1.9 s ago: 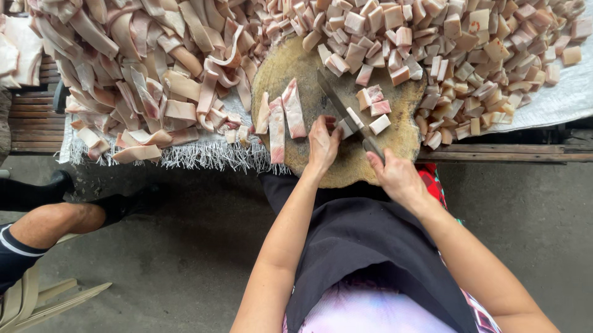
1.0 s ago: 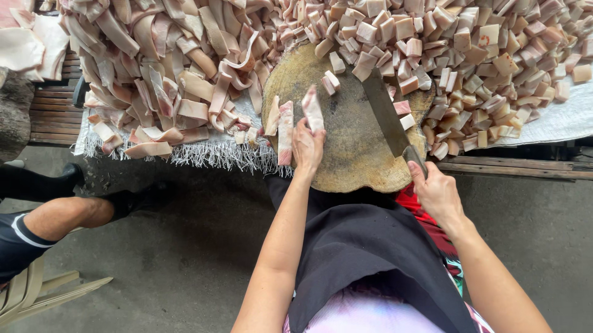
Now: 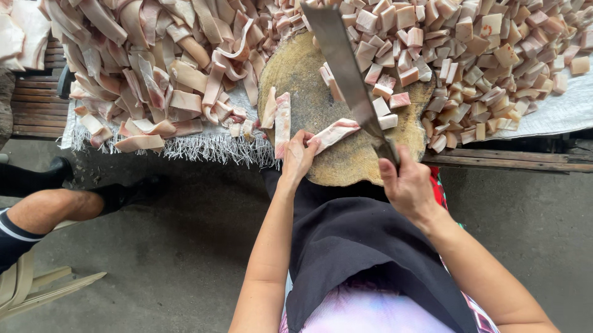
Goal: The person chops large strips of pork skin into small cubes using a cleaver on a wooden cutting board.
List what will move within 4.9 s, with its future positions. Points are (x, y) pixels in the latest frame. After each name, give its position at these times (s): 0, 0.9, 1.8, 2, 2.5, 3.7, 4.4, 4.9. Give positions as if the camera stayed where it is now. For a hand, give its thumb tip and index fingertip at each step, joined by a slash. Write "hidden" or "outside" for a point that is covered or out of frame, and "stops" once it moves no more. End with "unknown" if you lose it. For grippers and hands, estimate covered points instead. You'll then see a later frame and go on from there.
cleaver: (350, 79) (403, 67) (359, 100) (352, 94) (357, 67) (364, 100) (358, 98) (341, 113)
left hand: (317, 139)/(313, 137) (314, 142)/(309, 139) (313, 138)/(310, 135) (332, 140)/(321, 132) (316, 139)/(313, 135) (326, 133)/(325, 130) (331, 126)/(331, 121) (333, 127)/(328, 120)
right hand: (383, 163)/(388, 155) (420, 139)/(418, 145) (390, 144)/(394, 165) (389, 147)/(395, 162) (394, 153)/(396, 154) (394, 149)/(401, 163) (387, 149)/(395, 161) (363, 152)/(380, 157)

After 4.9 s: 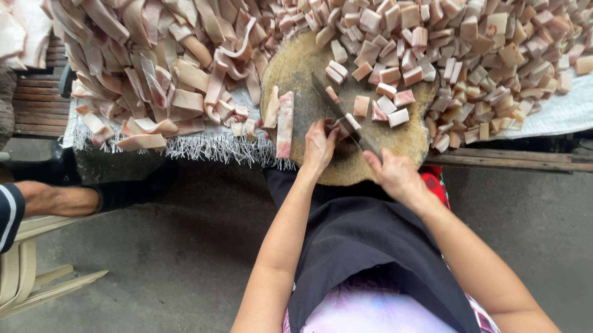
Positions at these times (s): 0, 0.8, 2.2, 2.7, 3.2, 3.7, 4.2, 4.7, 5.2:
cleaver: (343, 116) (342, 121) (363, 117) (336, 96) (352, 80) (335, 117) (333, 96) (349, 121) (358, 95)
pointed pink-white pork skin strip: (341, 128) (328, 134) hidden hidden hidden hidden hidden hidden hidden
short tapered pork skin strip: (271, 107) (271, 107) (337, 129) (335, 126) (337, 132) (339, 134) (323, 134) (341, 126) (334, 125)
left hand: (335, 129)/(330, 122) (325, 136)/(323, 132) (328, 130)/(325, 126) (324, 130)/(319, 127) (327, 132)/(328, 129) (331, 134)/(328, 126) (316, 132)/(320, 124) (348, 131)/(337, 120) (339, 125)/(331, 119)
right hand: (365, 154)/(381, 160) (376, 160)/(388, 173) (388, 165)/(396, 170) (364, 158)/(376, 156) (385, 151)/(392, 156) (359, 162)/(377, 163) (367, 153)/(375, 155) (373, 162)/(387, 160) (383, 147)/(390, 153)

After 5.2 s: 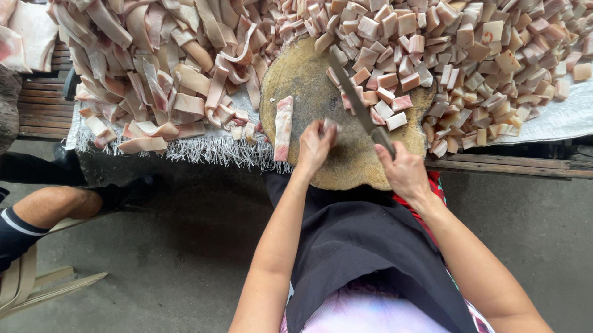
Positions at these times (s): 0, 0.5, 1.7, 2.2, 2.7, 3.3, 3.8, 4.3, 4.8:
cleaver: (354, 97) (343, 123) (353, 82) (347, 107) (336, 109) (345, 61) (348, 98) (332, 118) (377, 71)
rectangular pink-white pork skin strip: (283, 129) (281, 124) (325, 129) (314, 134) (329, 127) (333, 128) (331, 132) stops
left hand: (335, 127)/(328, 121) (286, 137)/(270, 133) (305, 135)/(304, 130) (298, 140)/(297, 135) (312, 136)/(310, 131) (319, 135)/(316, 130) (320, 137)/(320, 130) (321, 136)/(317, 128) (322, 140)/(323, 110)
right hand: (378, 149)/(386, 154) (375, 171)/(384, 170) (385, 149)/(393, 149) (378, 148)/(386, 163) (357, 150)/(374, 152) (374, 146)/(379, 141) (376, 148)/(383, 163) (357, 160)/(373, 163) (396, 147)/(394, 158)

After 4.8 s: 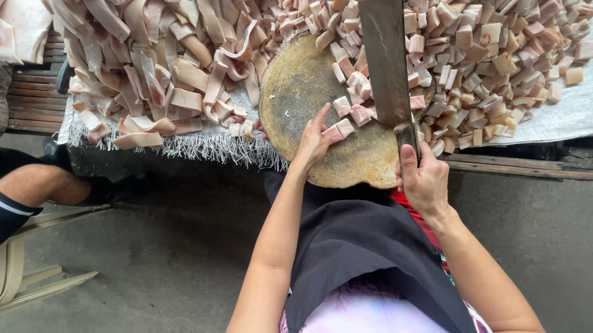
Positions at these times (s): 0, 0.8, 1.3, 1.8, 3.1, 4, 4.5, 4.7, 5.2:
cleaver: (387, 69) (397, 61) (455, 95) (440, 84) (374, 116) (389, 106) (389, 113) (387, 109) (393, 105)
long pale pork skin strip: hidden hidden hidden hidden hidden (292, 114) (294, 101) (308, 111) (330, 130)
flat pale pork skin strip: hidden hidden hidden hidden hidden (283, 141) (284, 130) (285, 133) (308, 154)
bunch of pork skin cubes: (358, 96) (358, 96) (388, 72) outside outside hidden hidden hidden hidden
left hand: (325, 137)/(327, 107) (334, 135)/(319, 117) (419, 111)/(406, 67) (368, 36)/outside (247, 73)/(237, 65) (284, 97)/(274, 84) (274, 99)/(263, 93) (283, 99)/(283, 96) (310, 121)/(297, 107)
right hand: (403, 147)/(399, 158) (418, 142)/(415, 145) (452, 158)/(448, 170) (436, 140)/(432, 154) (387, 154)/(401, 152) (404, 157)/(414, 159) (399, 160)/(414, 163) (400, 158)/(414, 161) (406, 152)/(409, 162)

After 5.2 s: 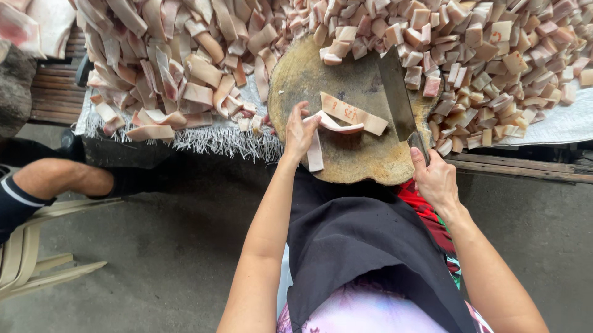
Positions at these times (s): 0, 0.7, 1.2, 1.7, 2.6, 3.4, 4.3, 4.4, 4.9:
cleaver: (399, 102) (324, 132) (309, 101) (402, 107) (403, 107) (383, 101) (393, 67) (370, 90) (395, 64)
pork skin strip with red stamp: (354, 113) (354, 113) (354, 113) (354, 113) (346, 114) (337, 118) (351, 111) stops
long pale pork skin strip: (335, 125) (338, 141) stops
flat pale pork skin strip: (314, 151) (317, 153) (311, 143) (294, 116) stops
left hand: (316, 118)/(304, 103) (310, 129)/(306, 125) (298, 125)/(295, 120) (329, 125)/(326, 121) (325, 120)/(318, 119) (318, 127)/(314, 123) (334, 117)/(331, 115) (333, 118)/(331, 114) (342, 114)/(338, 109)
right hand: (412, 149)/(415, 159) (347, 172)/(364, 176) (338, 139)/(347, 154) (415, 159)/(425, 164) (417, 159)/(425, 167) (407, 149)/(413, 158) (410, 151)/(413, 155) (392, 155)/(397, 163) (415, 149)/(417, 152)

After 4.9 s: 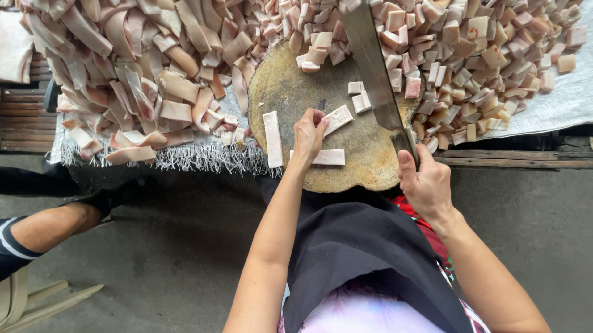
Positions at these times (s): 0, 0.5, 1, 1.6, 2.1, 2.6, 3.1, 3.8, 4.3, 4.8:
cleaver: (372, 69) (354, 108) (344, 124) (365, 96) (358, 123) (353, 88) (350, 110) (362, 96) (339, 108) (327, 99)
pork skin strip with red stamp: (335, 120) (333, 121) (335, 120) (347, 122) (357, 124) (350, 123) hidden hidden hidden hidden
long pale pork skin strip: (322, 157) (322, 157) (322, 157) (320, 154) (306, 155) (306, 155) (320, 151) (327, 122) (322, 129) (325, 125)
left hand: (326, 120)/(321, 116) (327, 118)/(323, 116) (323, 120)/(323, 115) (308, 157)/(303, 143) (355, 131)/(347, 117) (353, 127)/(346, 113) (304, 163)/(297, 142) (307, 132)/(304, 130) (307, 136)/(304, 134) (306, 136)/(317, 122)
right hand: (401, 154)/(403, 156) (383, 156)/(394, 163) (362, 162)/(379, 161) (397, 155)/(396, 163) (383, 172)/(399, 173) (384, 137)/(387, 154) (389, 162)/(397, 165) (394, 162)/(398, 164) (374, 152)/(384, 168) (347, 137)/(367, 144)

